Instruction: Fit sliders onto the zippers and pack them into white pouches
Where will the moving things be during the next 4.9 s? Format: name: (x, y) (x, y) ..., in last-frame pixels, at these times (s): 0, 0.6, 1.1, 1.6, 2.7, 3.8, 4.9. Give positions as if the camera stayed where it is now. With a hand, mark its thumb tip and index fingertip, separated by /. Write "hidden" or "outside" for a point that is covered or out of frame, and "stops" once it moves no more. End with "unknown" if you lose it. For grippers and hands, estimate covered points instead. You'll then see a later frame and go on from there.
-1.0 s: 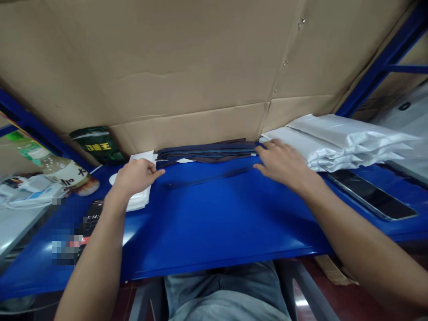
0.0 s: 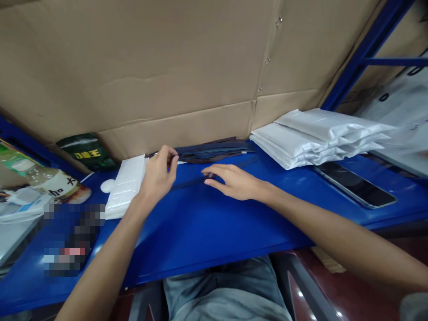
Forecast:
navy zipper: (206, 157) (205, 166) (183, 155) (203, 177) (205, 177) (200, 179) (200, 179)
brown zipper: hidden hidden hidden hidden hidden (201, 157) (205, 169)
left hand: (176, 159)/(176, 157) (197, 171)/(198, 170) (126, 155)/(123, 153) (204, 182)/(200, 186) (157, 192)/(149, 198) (181, 163)/(177, 166) (205, 176)/(205, 175)
right hand: (206, 183)/(200, 174) (212, 169)/(212, 174) (238, 151)/(239, 155) (211, 177)/(208, 174) unknown

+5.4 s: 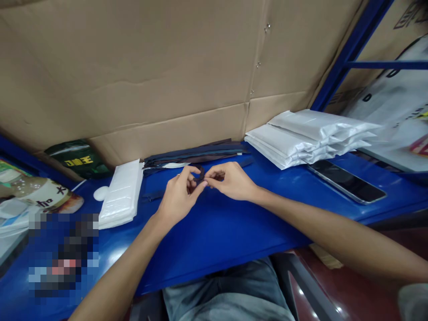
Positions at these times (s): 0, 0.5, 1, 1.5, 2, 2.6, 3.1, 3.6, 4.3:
brown zipper: (202, 177) (201, 170) (183, 162) (198, 179) (200, 175) (199, 167) (202, 179) (197, 182) (197, 182)
left hand: (206, 184)/(201, 177) (194, 178)/(189, 185) (125, 162)/(122, 168) (200, 186)/(196, 188) (196, 183)/(193, 187) (167, 179)/(164, 183) (149, 199)/(141, 208) (143, 177)/(141, 178) (154, 159)/(155, 160)
right hand: (206, 181)/(205, 185) (208, 178)/(211, 182) (236, 156)/(237, 159) (207, 182)/(204, 179) (213, 175)/(209, 172) (230, 165)/(223, 159) (254, 158)/(251, 151) (238, 157)/(247, 153) (230, 163)/(235, 160)

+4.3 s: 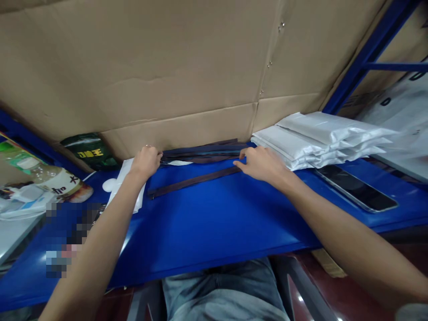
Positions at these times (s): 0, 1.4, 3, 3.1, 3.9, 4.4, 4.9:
brown zipper: hidden (194, 156) (205, 179) (204, 178) (200, 180) stops
left hand: (161, 155)/(161, 156) (150, 158)/(149, 155) (150, 195)/(146, 200) (153, 193)/(144, 200) (163, 160)/(166, 159) (166, 153)/(167, 154) (180, 154)/(181, 155)
right hand: (235, 163)/(241, 159) (241, 150)/(242, 154) unknown

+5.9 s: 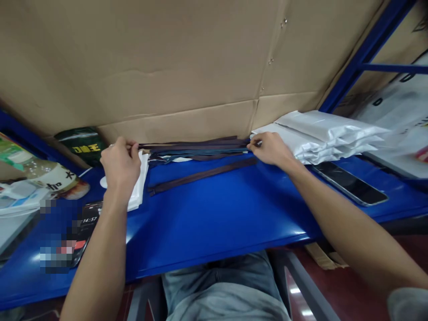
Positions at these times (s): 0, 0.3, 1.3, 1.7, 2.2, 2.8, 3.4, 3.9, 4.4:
dark brown zipper: (194, 145) (203, 158) (207, 172) (206, 175) stops
teal-blue zipper: hidden hidden hidden hidden hidden (207, 163) (206, 150) (208, 160) (209, 164)
left hand: (136, 147)/(136, 146) (177, 158)/(173, 159) (152, 188)/(148, 194) (155, 191)/(148, 196) (167, 162)/(168, 157) (205, 161)/(204, 161) (170, 154)/(171, 154) (196, 167)/(191, 168) (197, 168)/(195, 174)
right hand: (251, 145)/(250, 146) (232, 159)/(231, 158) (264, 156)/(263, 152) (254, 161)/(256, 156) (230, 172)/(227, 174) (213, 172)/(208, 168) (243, 147)/(242, 149) (230, 161)/(226, 161) (225, 166)/(221, 166)

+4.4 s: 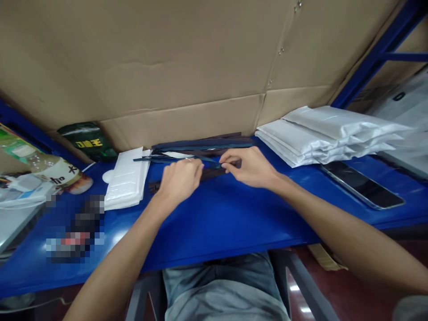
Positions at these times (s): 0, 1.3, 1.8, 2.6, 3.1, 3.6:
teal-blue zipper: (211, 161) (209, 164) (208, 172) (202, 175) stops
left hand: (198, 166)/(196, 171) (153, 180)/(146, 184) (158, 186)/(146, 191) (156, 151)/(155, 151) (155, 149)/(154, 146) (173, 147)/(171, 147)

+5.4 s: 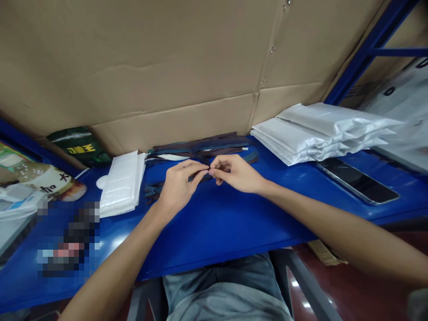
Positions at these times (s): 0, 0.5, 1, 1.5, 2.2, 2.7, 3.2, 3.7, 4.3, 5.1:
long navy zipper: (209, 171) (193, 146) (192, 153) (207, 170) (209, 151) (208, 172) (207, 175) stops
dark brown zipper: hidden hidden hidden hidden hidden hidden hidden hidden (201, 148) (206, 165)
left hand: (207, 172)/(211, 171) (137, 150)/(139, 147) (152, 153)/(148, 151) (205, 177)/(205, 182) (143, 172)/(141, 173) (145, 195)/(137, 200) (154, 190)/(136, 200) (157, 150)/(154, 149) (164, 144)/(166, 144) (201, 167)/(201, 167)
right hand: (210, 174)/(212, 175) (248, 144)/(244, 145) (235, 153)/(233, 153) (211, 177)/(209, 174) (279, 140)/(273, 136) unknown

